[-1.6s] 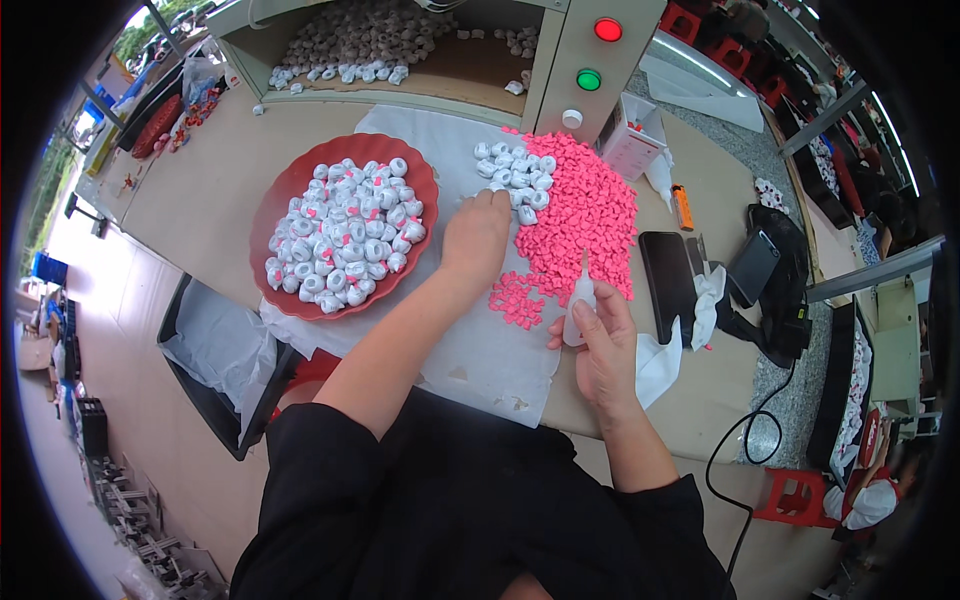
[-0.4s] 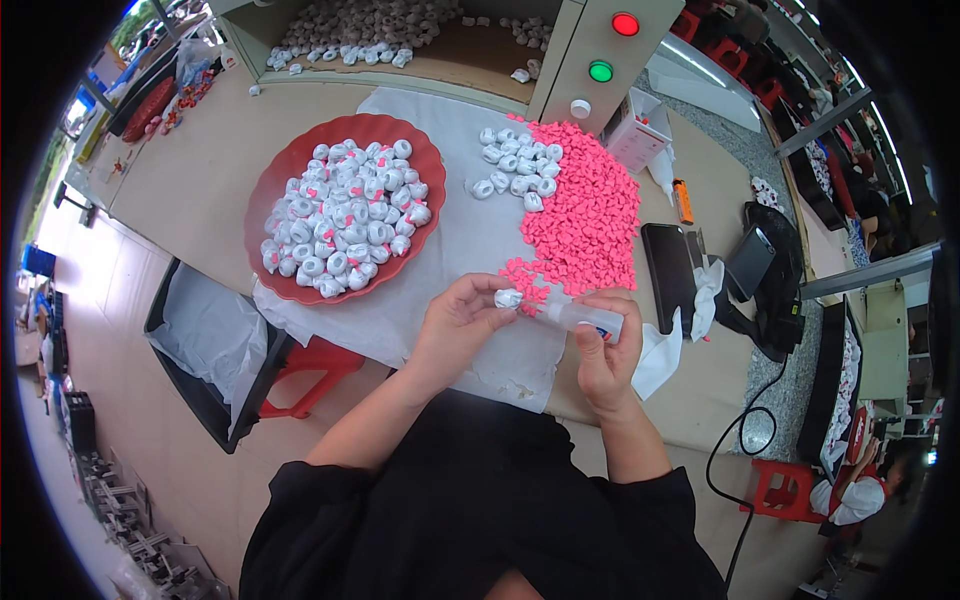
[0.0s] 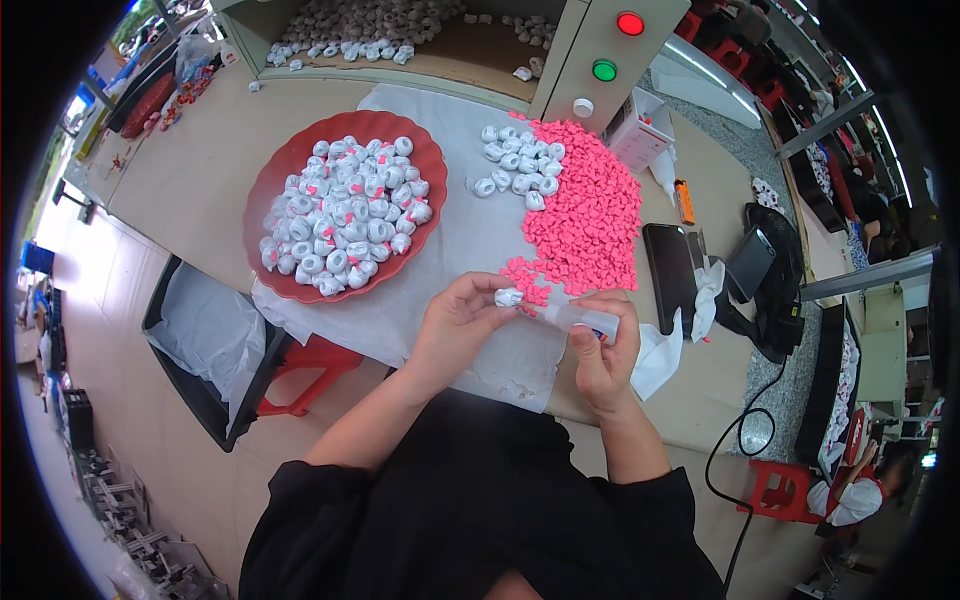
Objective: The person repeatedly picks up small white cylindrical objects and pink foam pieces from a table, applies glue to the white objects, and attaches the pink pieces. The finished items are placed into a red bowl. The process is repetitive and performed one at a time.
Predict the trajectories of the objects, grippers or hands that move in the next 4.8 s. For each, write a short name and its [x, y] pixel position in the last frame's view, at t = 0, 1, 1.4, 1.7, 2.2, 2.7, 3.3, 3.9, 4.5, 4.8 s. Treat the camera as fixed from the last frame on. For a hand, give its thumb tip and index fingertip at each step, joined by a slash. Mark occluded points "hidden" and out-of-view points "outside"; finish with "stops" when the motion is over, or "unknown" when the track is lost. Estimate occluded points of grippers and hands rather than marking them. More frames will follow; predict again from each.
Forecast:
translucent glue bottle: [582, 318] [579, 322] [578, 328] [579, 328] [582, 323] [580, 324] [610, 287] [565, 320] [561, 320] [580, 308]
small white cylindrical piece: [507, 297] [509, 300] [508, 298] [508, 297] [507, 297] [508, 300] [499, 288] [491, 281] [493, 285] [516, 300]
left hand: [511, 312]/[511, 283] [513, 315]/[513, 286] [513, 315]/[513, 286] [511, 313]/[511, 285] [510, 314]/[510, 285] [512, 317]/[511, 286] [504, 302]/[499, 277] [493, 295]/[491, 270] [497, 297]/[497, 272] [512, 310]/[522, 285]
right hand: [570, 328]/[586, 304] [560, 332]/[582, 307] [554, 337]/[583, 312] [556, 335]/[584, 311] [565, 332]/[585, 309] [563, 333]/[583, 310] [602, 299]/[612, 266] [553, 321]/[549, 310] [542, 320]/[545, 311] [541, 312]/[545, 306]

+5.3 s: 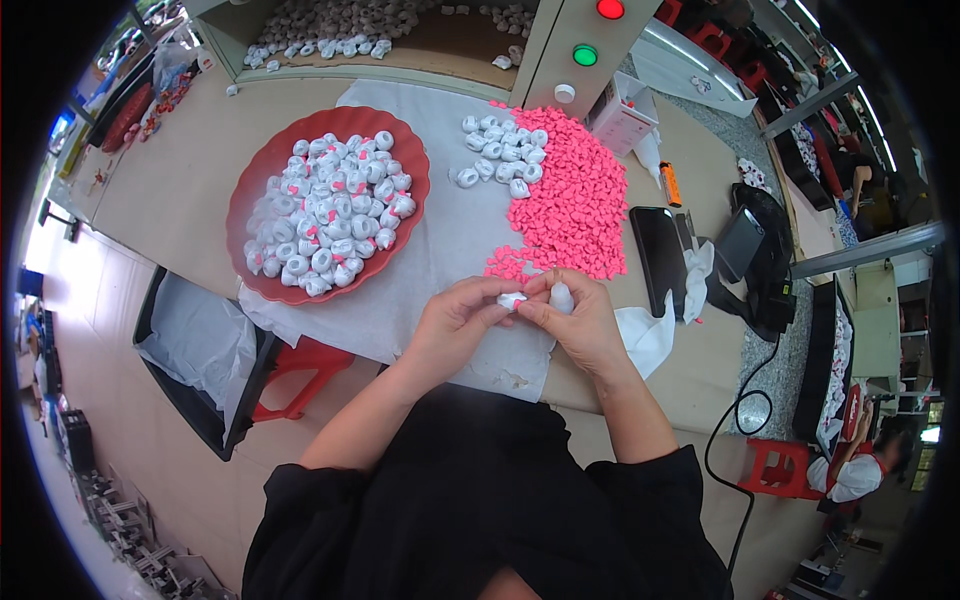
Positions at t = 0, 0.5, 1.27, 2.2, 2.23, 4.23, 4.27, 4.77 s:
translucent glue bottle: [561, 297] [556, 307] [547, 317] [561, 294] [561, 295] [586, 289] [583, 291] [568, 304]
small white cylindrical piece: [466, 177] [466, 177] [466, 177] [466, 177] [466, 177] [486, 288] stops
left hand: [502, 309]/[517, 286] [504, 306]/[516, 286] [504, 305]/[513, 289] [499, 290]/[510, 282] [500, 292]/[511, 282] [489, 301]/[487, 269] stops
right hand: [522, 308]/[528, 295] [520, 307]/[525, 294] [521, 313]/[521, 299] [530, 293]/[522, 290] [527, 295]/[521, 290] [578, 296]/[588, 272] [575, 299]/[585, 275] [553, 315]/[569, 292]

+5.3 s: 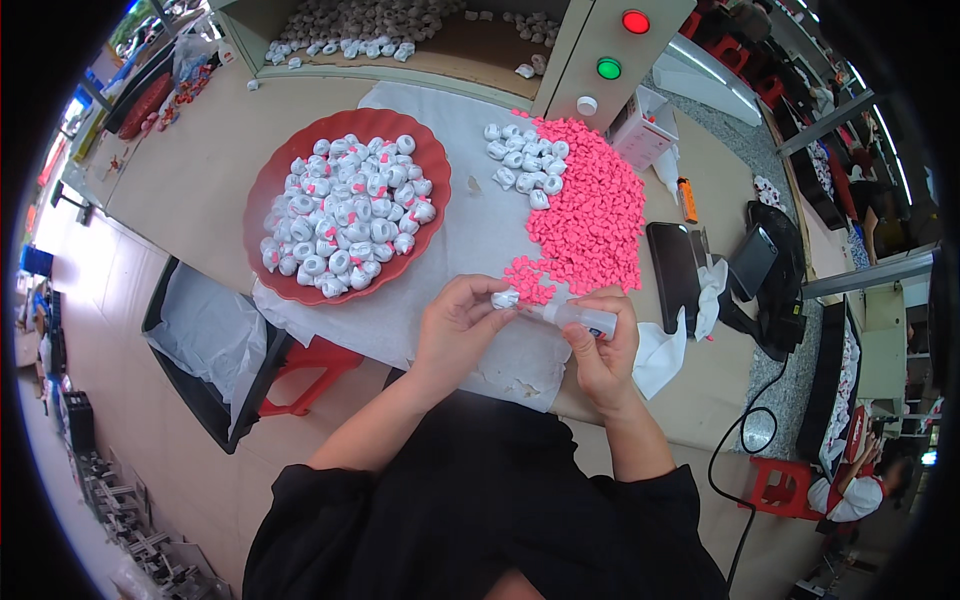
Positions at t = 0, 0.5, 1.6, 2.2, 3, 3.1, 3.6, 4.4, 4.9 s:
translucent glue bottle: [581, 318] [578, 320] [580, 321] [618, 296] [570, 320] [570, 317] [583, 311] [573, 313] [569, 311]
right hand: [565, 328]/[583, 306] [559, 329]/[582, 307] [560, 329]/[583, 308] [599, 308]/[618, 285] [554, 316]/[566, 310] [554, 315]/[565, 307] [539, 305]/[540, 301] [529, 310]/[530, 301] [524, 309]/[528, 302]

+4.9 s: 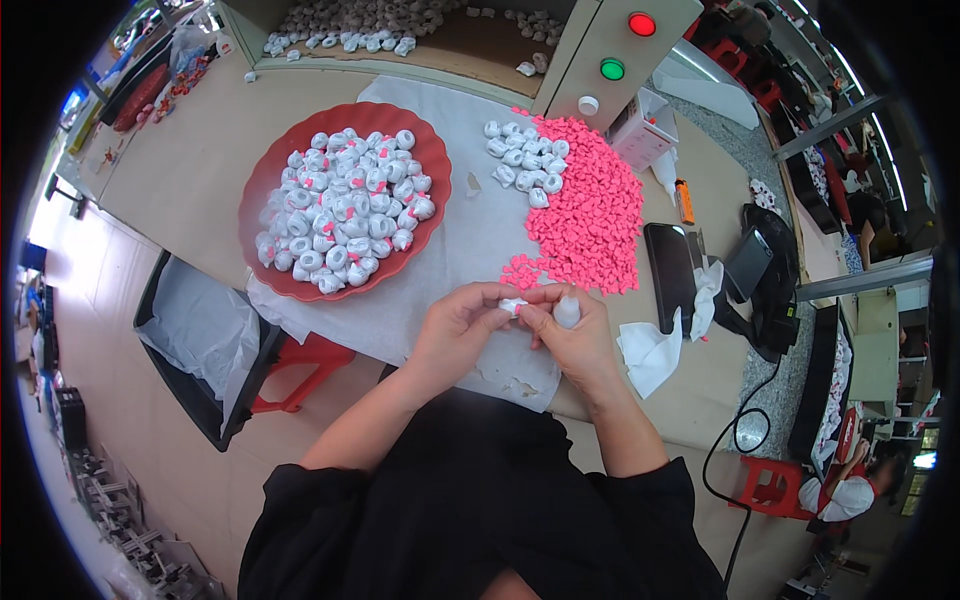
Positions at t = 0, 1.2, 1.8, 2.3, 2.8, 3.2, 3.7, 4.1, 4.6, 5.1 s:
translucent glue bottle: [567, 310] [549, 333] [575, 302] [553, 334] [600, 300] [603, 305] [585, 293] [582, 285] [618, 299] [591, 336]
small white cylindrical piece: hidden hidden hidden hidden hidden hidden [496, 248] [501, 256] [500, 299] [504, 308]
bunch of white cylindrical pieces: [526, 157] [526, 157] [526, 157] [526, 157] [544, 161] [530, 183] [522, 214] stops
left hand: [504, 314]/[517, 295] [508, 311]/[514, 296] [507, 294]/[516, 287] [505, 308]/[513, 292] [532, 143]/[525, 123] [542, 166]/[529, 156] [480, 237]/[491, 202] [492, 260]/[494, 245] [503, 315]/[497, 286] [510, 324]/[506, 295]
right hand: [522, 307]/[526, 301] [521, 324]/[523, 309] [535, 301]/[528, 297] [519, 321]/[525, 299] [564, 298]/[561, 282] [570, 302]/[568, 287] [556, 291]/[553, 280] [581, 285]/[577, 265] [615, 311]/[621, 289] [573, 344]/[593, 321]

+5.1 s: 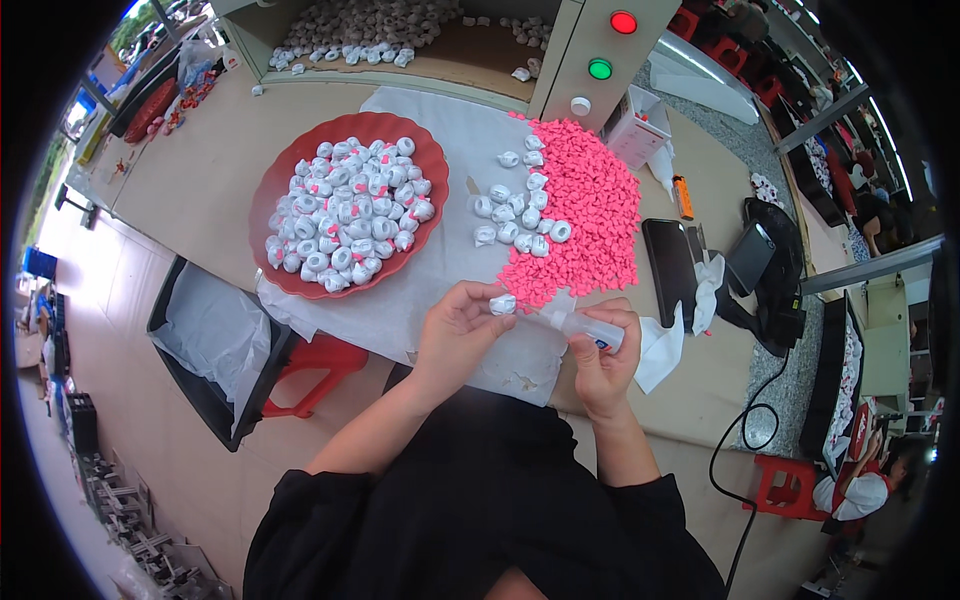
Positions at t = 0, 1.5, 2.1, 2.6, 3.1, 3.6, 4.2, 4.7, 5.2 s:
translucent glue bottle: [588, 328] [569, 333] [575, 332] [574, 332] [609, 297] [594, 313] [556, 330] [568, 322] [563, 323]
small white cylindrical piece: [502, 304] [503, 306] [501, 304] [503, 303] [502, 305] [485, 297] [489, 303] [505, 313] [510, 324]
left hand: [509, 320]/[505, 291] [511, 322]/[507, 292] [509, 320]/[505, 292] [508, 321]/[507, 291] [509, 321]/[508, 292] [494, 310]/[489, 286] [495, 318]/[491, 291] [502, 323]/[510, 299] [502, 334]/[515, 311]
right hand: [570, 336]/[590, 314] [549, 341]/[575, 321] [555, 338]/[578, 318] [554, 341]/[576, 319] [611, 308]/[617, 282] [572, 327]/[582, 298] [538, 325]/[538, 314] [526, 325]/[528, 312] [521, 331]/[524, 310]

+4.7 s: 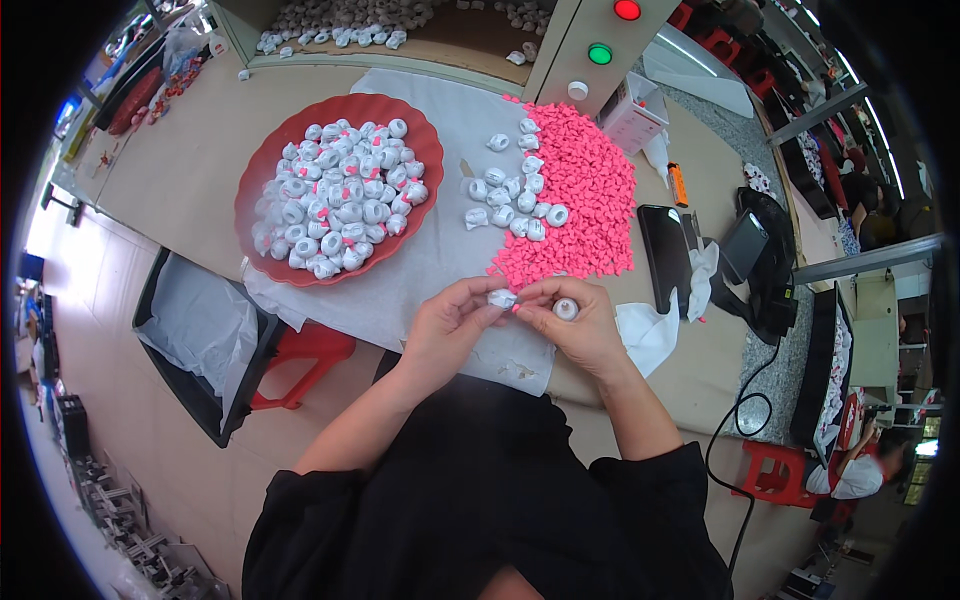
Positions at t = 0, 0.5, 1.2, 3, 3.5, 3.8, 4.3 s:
translucent glue bottle: [566, 307] [561, 309] [546, 323] [545, 333] [572, 297] [568, 287] [607, 278]
small white cylindrical piece: [477, 217] [477, 217] [477, 217] [477, 217] [477, 217] [483, 237] [495, 276]
left hand: [498, 309]/[506, 285] [498, 320]/[511, 296] [493, 311]/[506, 290] [502, 313]/[510, 288] [367, 214]/[365, 184] [470, 236]/[493, 202] [498, 284]/[500, 261]
right hand: [523, 311]/[525, 297] [517, 317]/[520, 295] [515, 317]/[517, 307] [514, 319]/[518, 308] [544, 292]/[552, 271] [573, 286]/[570, 265] [611, 282]/[613, 260]

